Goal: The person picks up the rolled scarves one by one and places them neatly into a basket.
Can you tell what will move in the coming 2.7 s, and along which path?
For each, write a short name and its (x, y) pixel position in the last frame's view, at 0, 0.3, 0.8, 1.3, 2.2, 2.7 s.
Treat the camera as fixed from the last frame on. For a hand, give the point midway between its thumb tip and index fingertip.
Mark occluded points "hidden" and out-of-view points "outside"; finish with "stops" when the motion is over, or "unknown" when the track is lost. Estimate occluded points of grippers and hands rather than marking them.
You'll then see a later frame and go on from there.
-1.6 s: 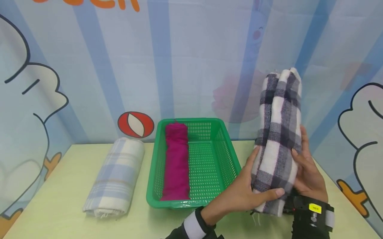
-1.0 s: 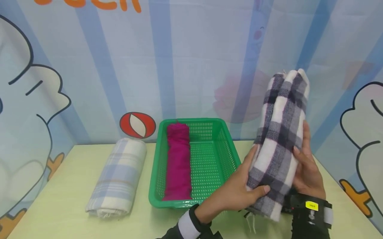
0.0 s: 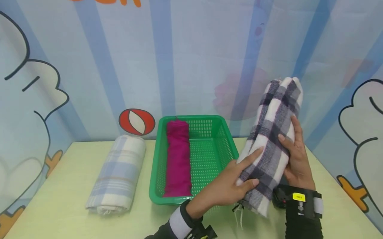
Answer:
navy and white checked rolled scarf: (271, 145) (268, 145) (264, 144) (255, 143) (229, 143) (221, 147)
left hand: (255, 161) (255, 166) (249, 172) (239, 173) (222, 168) (216, 164)
right hand: (279, 126) (275, 125) (271, 123) (263, 114) (231, 109) (218, 113)

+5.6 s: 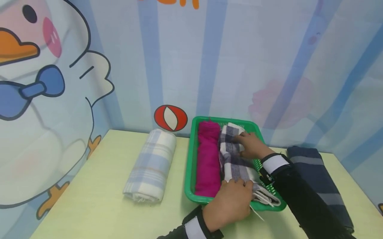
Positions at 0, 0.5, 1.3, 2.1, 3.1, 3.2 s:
left hand: (246, 189) (243, 194) (248, 193) (237, 170) (221, 155) (220, 154)
right hand: (231, 144) (228, 142) (227, 138) (235, 124) (237, 128) (237, 128)

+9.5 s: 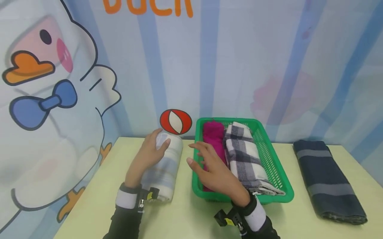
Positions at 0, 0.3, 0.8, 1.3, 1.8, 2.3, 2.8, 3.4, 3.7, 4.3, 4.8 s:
light blue and white plaid rolled scarf: (162, 167) (162, 167) (162, 167) (162, 167) (164, 167) (163, 166) (163, 166) (164, 165) (164, 164) (163, 150) (169, 141)
left hand: (166, 134) (163, 135) (161, 139) (162, 145) (161, 148) (162, 149) (164, 149) (164, 150) (164, 148) (160, 135) (160, 128)
right hand: (188, 151) (188, 151) (186, 152) (185, 153) (179, 159) (174, 165) (172, 168) (172, 169) (172, 168) (175, 165) (177, 159)

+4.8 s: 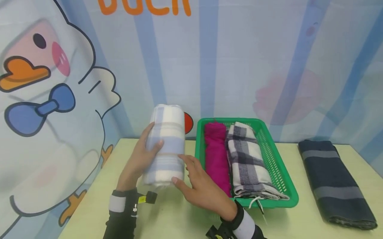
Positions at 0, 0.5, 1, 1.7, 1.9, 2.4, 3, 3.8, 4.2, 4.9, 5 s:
light blue and white plaid rolled scarf: (166, 146) (167, 143) (173, 141) (183, 141) (187, 140) (198, 140) (209, 142) (216, 146) (216, 148) stops
left hand: (160, 130) (160, 128) (165, 126) (173, 127) (176, 128) (185, 131) (197, 130) (204, 134) (205, 136) stops
right hand: (176, 162) (176, 159) (180, 152) (186, 151) (189, 151) (199, 149) (210, 150) (217, 153) (218, 155) stops

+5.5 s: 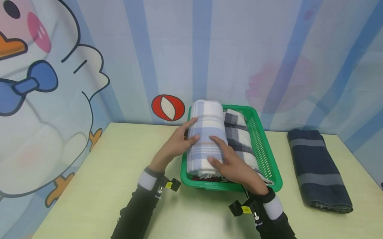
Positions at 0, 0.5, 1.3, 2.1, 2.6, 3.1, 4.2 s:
left hand: (197, 126) (199, 127) (200, 131) (200, 136) (203, 136) (207, 134) (212, 134)
right hand: (208, 144) (208, 145) (209, 145) (210, 148) (216, 144) (222, 141) (230, 142)

